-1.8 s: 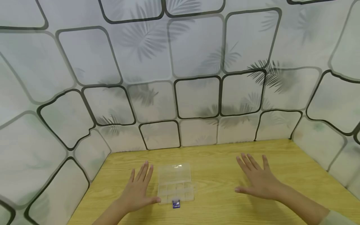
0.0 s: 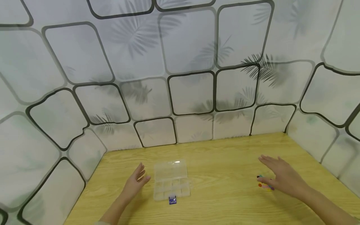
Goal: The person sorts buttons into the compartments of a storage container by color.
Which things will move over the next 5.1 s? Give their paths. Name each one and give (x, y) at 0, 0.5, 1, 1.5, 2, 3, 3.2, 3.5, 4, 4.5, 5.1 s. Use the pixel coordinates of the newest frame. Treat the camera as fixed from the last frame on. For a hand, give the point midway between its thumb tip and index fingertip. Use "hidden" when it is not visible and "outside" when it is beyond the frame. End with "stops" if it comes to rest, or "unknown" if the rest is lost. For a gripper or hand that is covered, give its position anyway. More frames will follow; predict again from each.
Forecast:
clear plastic compartment box with blue latch: (172, 179) (172, 179) (172, 179) (172, 179) (172, 179) (172, 179) (171, 179) (171, 179) (171, 181) (174, 183) (179, 185)
left hand: (146, 169) (150, 171) (151, 171) (156, 173) (157, 171) (156, 173) (156, 173) (156, 173) (157, 177) (159, 178) (164, 179)
right hand: (257, 169) (266, 169) (270, 171) (275, 174) (275, 176) (272, 177) (272, 177) (271, 177) (270, 179) stops

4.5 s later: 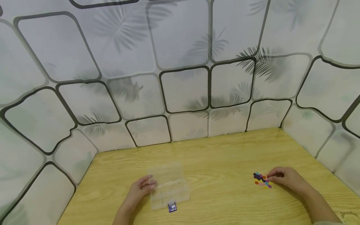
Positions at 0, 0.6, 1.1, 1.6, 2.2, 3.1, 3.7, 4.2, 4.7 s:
clear plastic compartment box with blue latch: (169, 184) (174, 186) (175, 186) (177, 187) (181, 188) stops
magenta button: (267, 179) (267, 180) (270, 171) (268, 173) (259, 173) (243, 171) (231, 172) (222, 175) (214, 176)
left hand: (154, 180) (159, 180) (159, 181) (161, 182) (165, 183) stops
right hand: (267, 177) (267, 179) (270, 171) (268, 172) (260, 173) (243, 171) (231, 172) (222, 175) (214, 177)

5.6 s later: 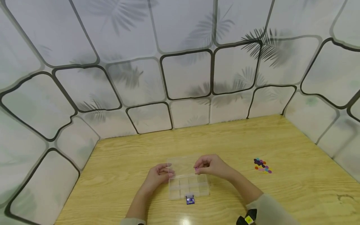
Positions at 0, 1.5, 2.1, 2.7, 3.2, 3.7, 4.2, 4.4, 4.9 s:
magenta button: (195, 169) (184, 182) stops
right hand: (195, 170) (183, 180) (187, 175) (199, 170) (212, 166) (229, 162) (245, 160) (254, 161) (269, 165)

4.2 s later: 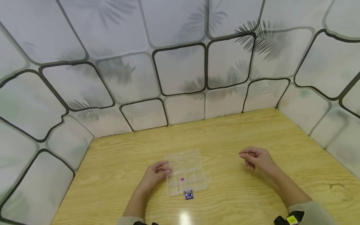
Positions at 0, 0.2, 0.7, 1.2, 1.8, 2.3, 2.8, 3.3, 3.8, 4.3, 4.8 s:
purple button: (264, 165) (264, 165) (264, 165) (264, 165) (264, 164) (263, 163) (263, 163) (263, 164) (262, 162) (257, 162) (247, 161)
right hand: (240, 154) (249, 155) (264, 158) (265, 163) (264, 163) (263, 163) (263, 163) (263, 164) (263, 163) (259, 163) (247, 162)

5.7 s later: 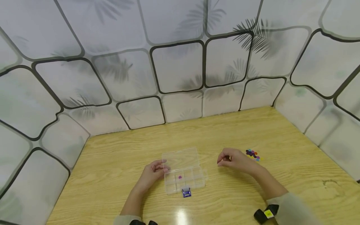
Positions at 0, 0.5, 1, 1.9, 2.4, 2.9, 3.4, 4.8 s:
purple button: (218, 163) (201, 167) (187, 169) (180, 180) stops
right hand: (218, 164) (201, 168) (187, 170) (179, 173) (188, 168) (203, 162) (217, 157) (258, 152)

